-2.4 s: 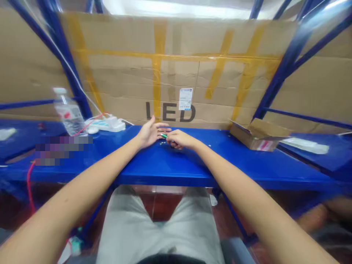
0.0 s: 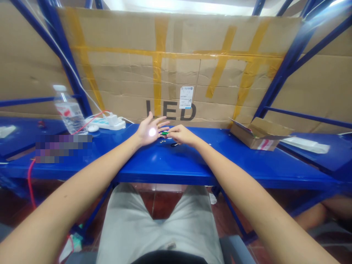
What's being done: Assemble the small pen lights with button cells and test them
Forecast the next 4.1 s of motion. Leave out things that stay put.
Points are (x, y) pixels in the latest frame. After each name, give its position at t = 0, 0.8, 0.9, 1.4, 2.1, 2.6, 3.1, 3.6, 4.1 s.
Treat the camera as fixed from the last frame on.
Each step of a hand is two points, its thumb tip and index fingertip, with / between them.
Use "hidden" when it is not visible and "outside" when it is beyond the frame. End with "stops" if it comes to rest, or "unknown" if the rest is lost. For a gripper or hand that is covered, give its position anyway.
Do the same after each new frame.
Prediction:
left hand: (152, 112)/(168, 116) (154, 112)/(168, 117) (154, 113)/(169, 117) (154, 112)/(169, 118) (155, 112)/(169, 118) (157, 112)/(171, 119) (164, 131)/(163, 130) (158, 137)/(157, 136) (159, 137)/(158, 136)
right hand: (167, 135)/(170, 140) (167, 135)/(169, 141) (168, 136)/(170, 141) (168, 134)/(167, 140) (168, 134)/(168, 140) (167, 135)/(169, 140) (172, 134)/(168, 131) (169, 136)/(171, 141) (173, 139)/(171, 139)

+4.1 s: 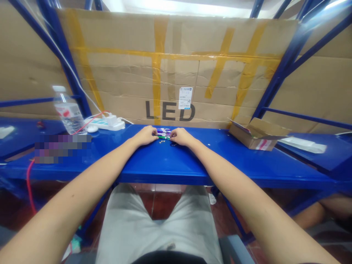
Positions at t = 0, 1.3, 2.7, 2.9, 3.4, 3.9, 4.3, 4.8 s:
left hand: (159, 138)/(157, 137) (158, 139)/(158, 137) (157, 144)/(158, 145) (158, 144)/(157, 145) (157, 144)/(157, 145) (157, 144)/(156, 144) (156, 144)/(156, 144) (170, 137)/(171, 134)

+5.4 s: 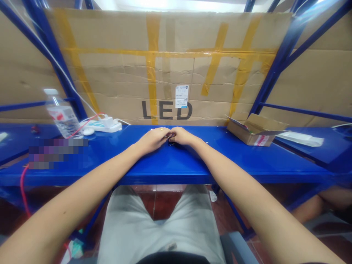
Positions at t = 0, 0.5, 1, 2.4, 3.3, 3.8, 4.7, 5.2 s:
left hand: (168, 137)/(171, 136) (167, 137)/(170, 137) (159, 134)/(161, 134) (159, 137)/(161, 135) (167, 137)/(169, 135) (161, 134)/(167, 134) (160, 143)/(161, 144) (161, 143)/(163, 143)

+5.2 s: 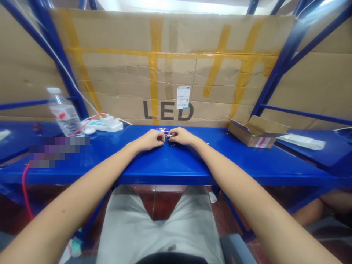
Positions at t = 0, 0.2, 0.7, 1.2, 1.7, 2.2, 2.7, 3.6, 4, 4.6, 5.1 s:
black pen light: (169, 136) (169, 137) (169, 136) (169, 136) (166, 136) (162, 133) (164, 134) (165, 134) (167, 135) (166, 133) (164, 132)
left hand: (162, 143)/(164, 143) (162, 144)/(163, 146) (166, 134)/(166, 133) (167, 135)/(167, 134) (166, 133)/(165, 133) (165, 129)/(165, 128) (168, 135)/(169, 135) (167, 136)/(166, 140) (168, 136)/(168, 138) (166, 136)/(168, 137) (166, 133)/(167, 134)
right hand: (170, 140)/(169, 139) (169, 140)/(170, 139) (168, 140)/(166, 139) (168, 140)/(166, 140) (168, 136)/(166, 137) (186, 140)/(184, 139) (171, 130)/(170, 131) (172, 135)/(172, 138) (170, 136)/(173, 139) (165, 132)/(170, 135) (171, 130)/(171, 134)

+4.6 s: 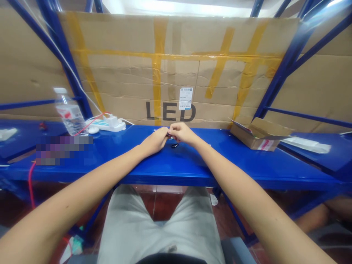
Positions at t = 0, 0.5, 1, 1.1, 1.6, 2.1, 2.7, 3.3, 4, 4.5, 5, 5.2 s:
left hand: (169, 136)/(170, 138) (169, 134)/(170, 135) (169, 133)/(167, 140) (169, 134)/(167, 140) (169, 134)/(170, 136) (169, 134)/(169, 136) (169, 134)/(169, 138) (169, 136)/(171, 136) (161, 131)/(163, 134) (165, 137)/(167, 137) (167, 139)/(171, 140) (167, 139)/(170, 140)
right hand: (168, 133)/(173, 136) (173, 131)/(173, 135) (174, 134)/(173, 137) (174, 134)/(174, 137) (174, 136)/(177, 134) (172, 135)/(176, 135) (172, 136)/(175, 135) (173, 137)/(178, 134) (175, 141)/(173, 143) (175, 140)/(171, 140) (174, 141)/(166, 140) (174, 141)/(168, 140)

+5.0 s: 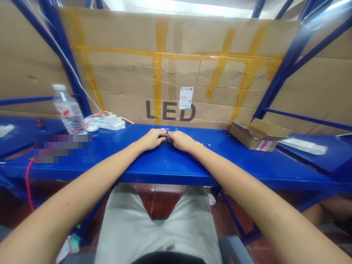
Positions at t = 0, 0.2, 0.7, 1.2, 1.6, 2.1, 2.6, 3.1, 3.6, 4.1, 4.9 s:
left hand: (166, 138)/(170, 139) (166, 138)/(170, 139) (168, 138)/(170, 141) (166, 139)/(171, 142) (164, 139)/(166, 138) (165, 134)/(168, 133) (168, 138)/(163, 137) (150, 115)/(164, 124) (154, 122)/(165, 128) stops
right hand: (173, 140)/(166, 139) (173, 140)/(167, 139) (175, 140)/(171, 140) (174, 140)/(170, 141) (177, 138)/(172, 139) (174, 136)/(172, 133) (170, 138)/(167, 137) (168, 135)/(164, 135) (167, 135)/(164, 135) (167, 137)/(163, 136) (166, 136)/(160, 134)

